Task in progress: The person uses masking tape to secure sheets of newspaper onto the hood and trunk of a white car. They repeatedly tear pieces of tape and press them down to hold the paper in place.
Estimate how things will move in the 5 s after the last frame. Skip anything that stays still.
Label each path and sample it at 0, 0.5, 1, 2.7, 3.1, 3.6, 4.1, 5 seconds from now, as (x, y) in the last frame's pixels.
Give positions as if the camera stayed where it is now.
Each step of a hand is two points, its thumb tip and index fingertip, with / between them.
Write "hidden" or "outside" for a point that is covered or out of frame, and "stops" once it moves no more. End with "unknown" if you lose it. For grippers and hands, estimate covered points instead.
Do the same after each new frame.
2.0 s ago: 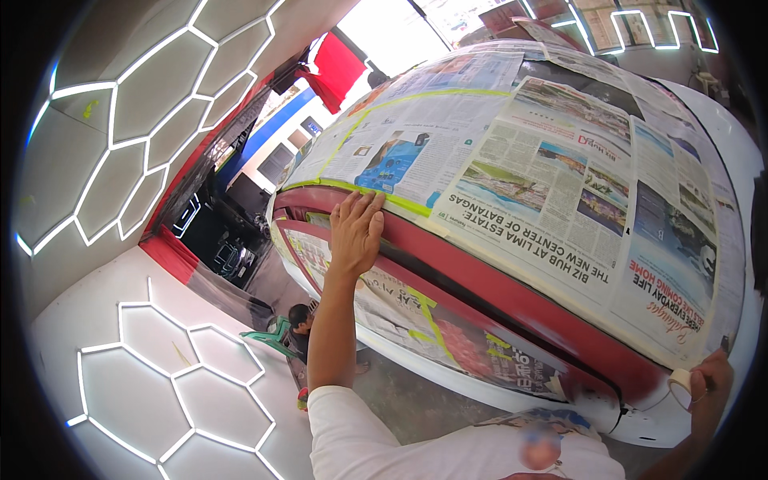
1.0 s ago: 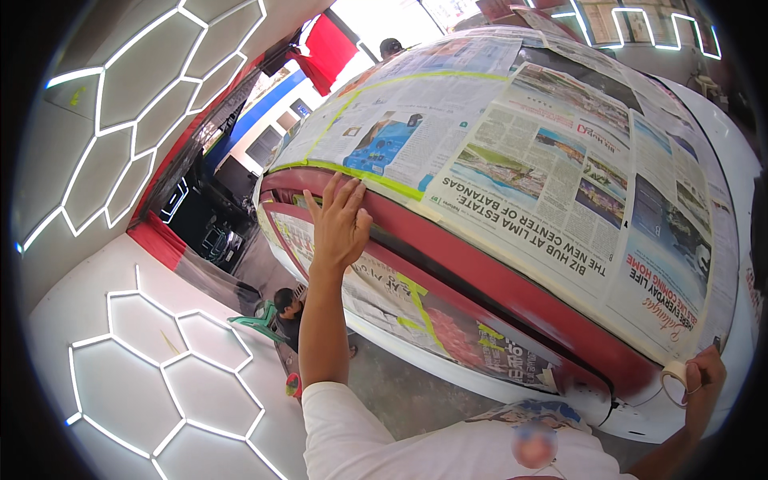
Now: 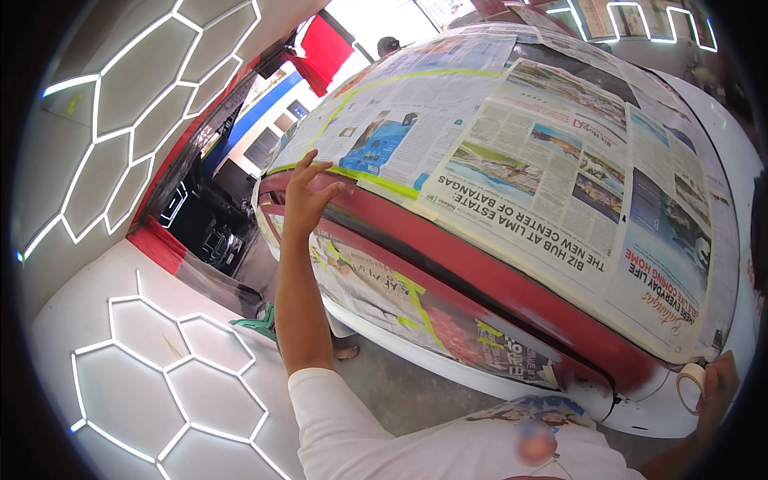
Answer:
left hand: (340, 187)/(331, 162) (352, 185)/(355, 156) (353, 184)/(351, 154) (349, 182)/(341, 160) (352, 184)/(344, 164) (358, 186)/(350, 174) (359, 186)/(354, 175) (368, 191)/(353, 176)

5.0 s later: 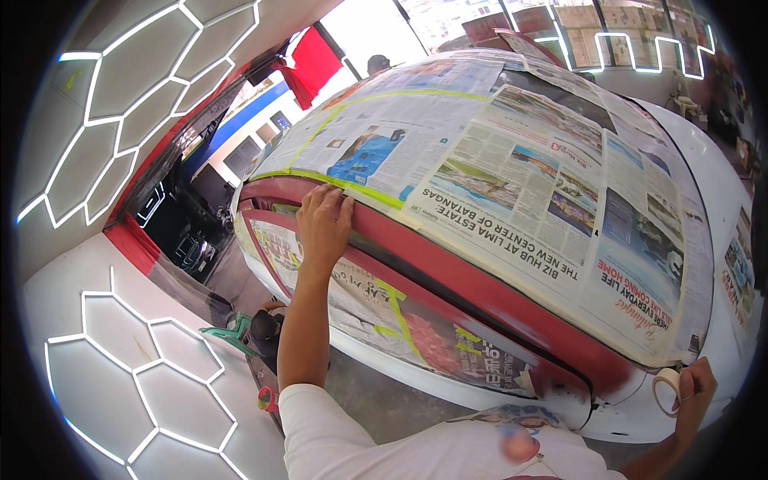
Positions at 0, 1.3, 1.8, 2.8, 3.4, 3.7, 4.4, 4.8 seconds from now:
roll of cream masking tape: (670, 391) (681, 420) (696, 425) (639, 464) (601, 454) (585, 437) (537, 432) (528, 433)
left hand: (354, 200)/(340, 185) (514, 226)/(490, 182) (530, 207)/(503, 173) (622, 462)/(645, 435) (591, 449)/(594, 438) (574, 436)/(578, 427) (526, 420)/(526, 416) (517, 417)/(517, 413)
right hand: (686, 373)/(684, 383) (702, 405)/(695, 411) unknown

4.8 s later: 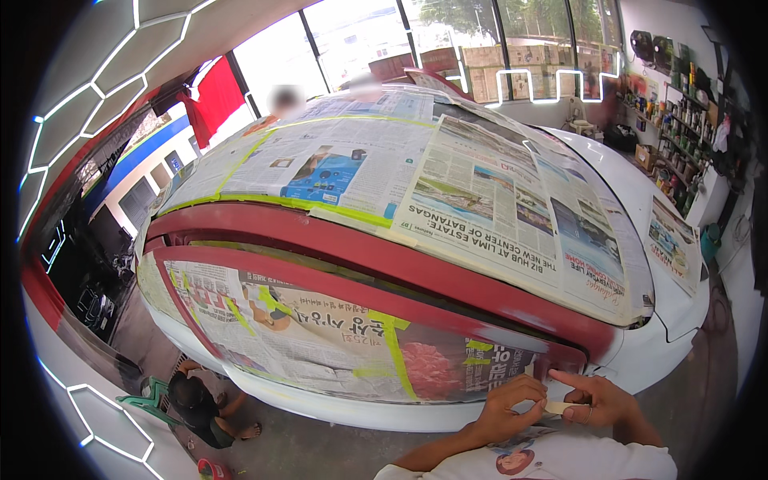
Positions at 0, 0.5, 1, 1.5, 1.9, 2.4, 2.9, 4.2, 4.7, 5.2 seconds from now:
roll of cream masking tape: (562, 409) (619, 342) (658, 263) (652, 259) (654, 255) (658, 260) (659, 256) (571, 235) (480, 127) (425, 134)
left hand: (543, 403)/(543, 398) (573, 351)/(573, 345) (442, 257)/(431, 237) (445, 242)/(399, 207) (373, 212)/(308, 192) unknown
right hand: (566, 415)/(555, 373) (620, 353)/(605, 335) (663, 272)/(655, 226) (657, 266)/(650, 230) (659, 259)/(654, 226) (663, 262)/(659, 229) (668, 272)/(670, 223) (571, 272)/(554, 200) (475, 137)/(466, 128) (422, 107)/(414, 101)

